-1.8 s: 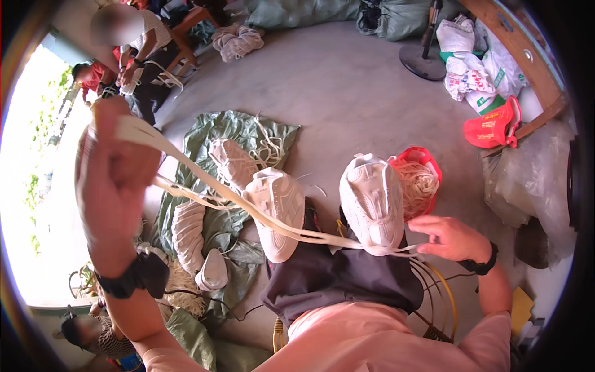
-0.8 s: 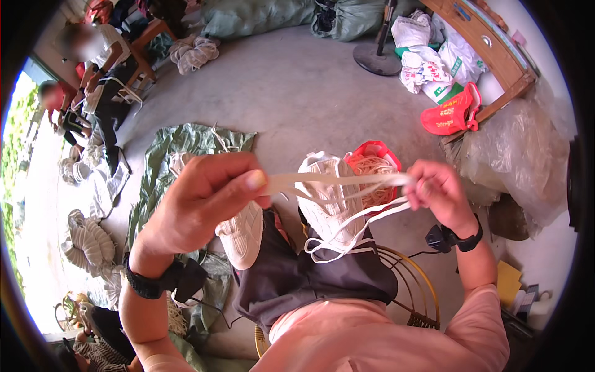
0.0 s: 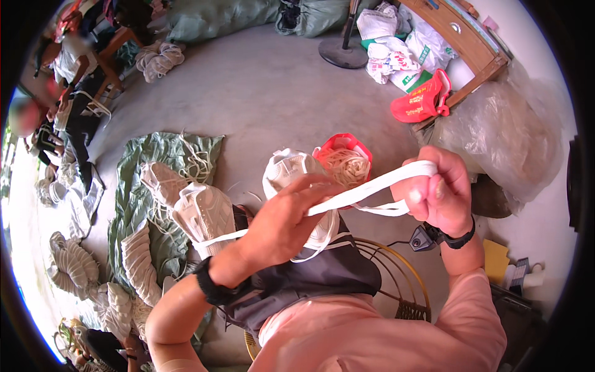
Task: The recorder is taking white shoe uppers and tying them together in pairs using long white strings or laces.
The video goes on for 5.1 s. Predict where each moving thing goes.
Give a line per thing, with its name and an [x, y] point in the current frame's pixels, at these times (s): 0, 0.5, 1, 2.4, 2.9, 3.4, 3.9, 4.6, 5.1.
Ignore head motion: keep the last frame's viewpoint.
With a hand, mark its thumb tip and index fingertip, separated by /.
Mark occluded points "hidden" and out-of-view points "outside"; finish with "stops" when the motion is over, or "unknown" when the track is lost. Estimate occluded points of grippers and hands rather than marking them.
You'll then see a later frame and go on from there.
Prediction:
white flat shoelace: [367, 189] [346, 164] [258, 231] [286, 267] [319, 248] [356, 228] [373, 224] [387, 194] [349, 194]
white flat shoelace: [316, 249] [300, 253] [276, 264] [299, 280] [300, 274] [292, 269] [304, 253] stops
left hand: [329, 210]/[346, 187] [249, 224]/[261, 238] [147, 277]/[153, 276] [203, 297]/[201, 307] [201, 299]/[203, 306] [204, 285]/[200, 284] [340, 283]/[335, 219] [281, 269]/[287, 269] [115, 260]/[125, 247]
right hand: [437, 183]/[415, 194] [466, 110]/[460, 117] [415, 169]/[413, 180] [393, 216]/[388, 223] [417, 178]/[411, 181] [463, 154]/[458, 155] [410, 244]/[406, 244] [456, 142]/[454, 156] [417, 158]/[414, 169]

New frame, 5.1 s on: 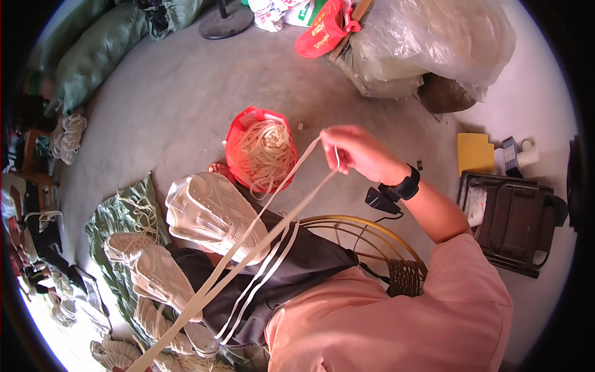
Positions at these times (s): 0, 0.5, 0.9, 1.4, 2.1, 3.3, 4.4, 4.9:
white flat shoelace: [242, 244] [216, 297] [237, 299] [233, 292] [234, 291] [210, 309] [197, 303] [175, 318]
left hand: outside/[119, 363] outside [266, 334]/[267, 328] [211, 325]/[222, 328] [229, 320]/[238, 321] [200, 321]/[208, 319] [177, 311]/[183, 306] [134, 331]/[138, 326]
right hand: [332, 128]/[334, 146] [300, 191]/[298, 181] [267, 327]/[242, 311] [257, 259]/[267, 256] [240, 260]/[238, 249] [218, 294]/[222, 291] [217, 289]/[220, 292] [216, 297]/[223, 297]

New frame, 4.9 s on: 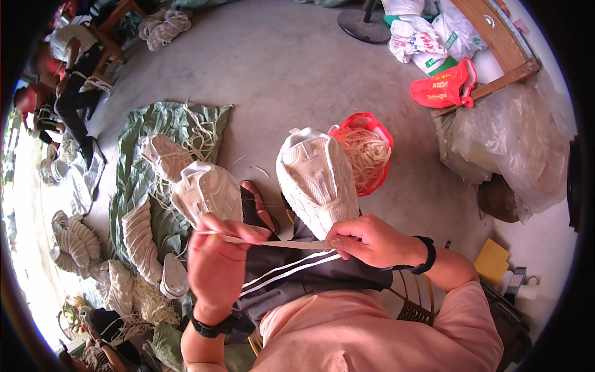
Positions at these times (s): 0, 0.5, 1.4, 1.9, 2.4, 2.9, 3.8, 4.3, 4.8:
white flat shoelace: [284, 244] [191, 274] [211, 275] [208, 261] [218, 257] [216, 260] [225, 259] stops
white shoe upper: [209, 195] [209, 195] [214, 215] [212, 209] stops
left hand: [215, 236]/[227, 232] [69, 258]/[71, 250] [195, 206]/[181, 187] [173, 206]/[177, 194] [180, 231]/[191, 229] [185, 229]/[197, 232] [211, 221]/[204, 229] stops
right hand: [336, 241]/[335, 245] [338, 258]/[337, 260] [243, 299]/[248, 299] [230, 256]/[238, 262] [232, 227]/[238, 228] [232, 227]/[243, 228] [229, 220]/[238, 221] [228, 222]/[240, 224] [224, 223]/[237, 226]

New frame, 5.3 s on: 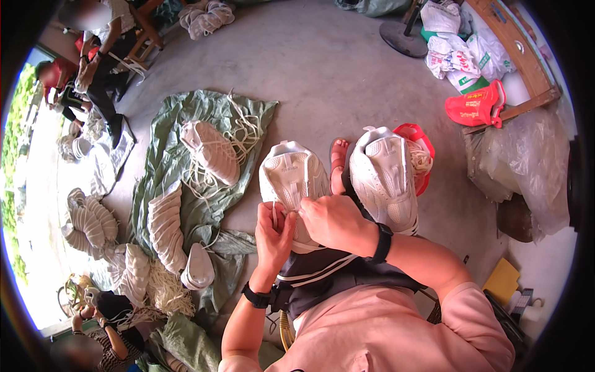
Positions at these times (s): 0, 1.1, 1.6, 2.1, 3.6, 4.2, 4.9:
white flat shoelace: [305, 246] [308, 246] [304, 245] [295, 211] [226, 240] [226, 241] [210, 248]
left hand: [295, 211]/[284, 210] [291, 217]/[288, 213] [283, 215]/[279, 210] [277, 210]/[276, 210] [98, 295]/[90, 285] [95, 299]/[89, 287] [77, 298]/[73, 288]
right hand: [310, 213]/[317, 215] [313, 209]/[325, 208] [313, 209]/[326, 208] [317, 208]/[329, 208] [329, 209]/[338, 209] [325, 206]/[336, 209] [313, 207]/[305, 194]

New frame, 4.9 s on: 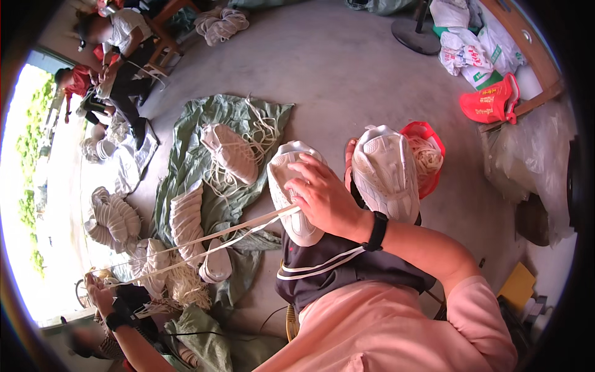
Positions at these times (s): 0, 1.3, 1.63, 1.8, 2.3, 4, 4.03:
white flat shoelace: [218, 234] [218, 245] [216, 242] [213, 244] [215, 243] [254, 233] [255, 233]
white shoe upper: [292, 191] [302, 196] [302, 196] [300, 199] [302, 201] [306, 205] [306, 205]
left hand: [94, 277]/[92, 268] [95, 289]/[87, 279] [93, 292]/[85, 282] [93, 296]/[84, 285] [93, 300]/[84, 287] [93, 292]/[85, 283] [94, 291]/[85, 283]
right hand: [301, 196]/[293, 184] [317, 248]/[303, 224] [316, 247]/[305, 220] [312, 247]/[304, 219] [312, 242]/[308, 217] [356, 224]/[365, 223] [361, 223]/[368, 221]

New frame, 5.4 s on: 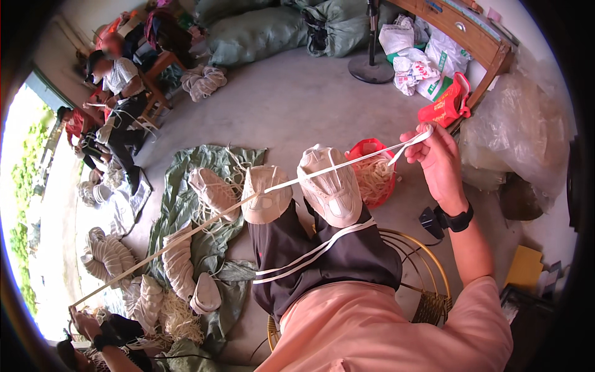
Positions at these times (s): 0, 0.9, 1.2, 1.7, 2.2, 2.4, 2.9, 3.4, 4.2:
white flat shoelace: [284, 184] [317, 194] [319, 187] [314, 180] [309, 184] [311, 180] [314, 177] [315, 180] [317, 185]
left hand: [92, 289]/[86, 281] [263, 202]/[266, 196] [261, 214]/[264, 209] [257, 227]/[258, 226] [254, 179]/[254, 174] [251, 178]/[250, 164] [239, 181]/[240, 180] [241, 180]/[241, 178] [239, 187]/[239, 184]
right hand: [432, 126]/[422, 128] [406, 195]/[402, 201] [410, 172]/[405, 181] [406, 144]/[397, 149] [400, 150]/[392, 151] [400, 149]/[394, 146] [404, 144]/[396, 142] stops

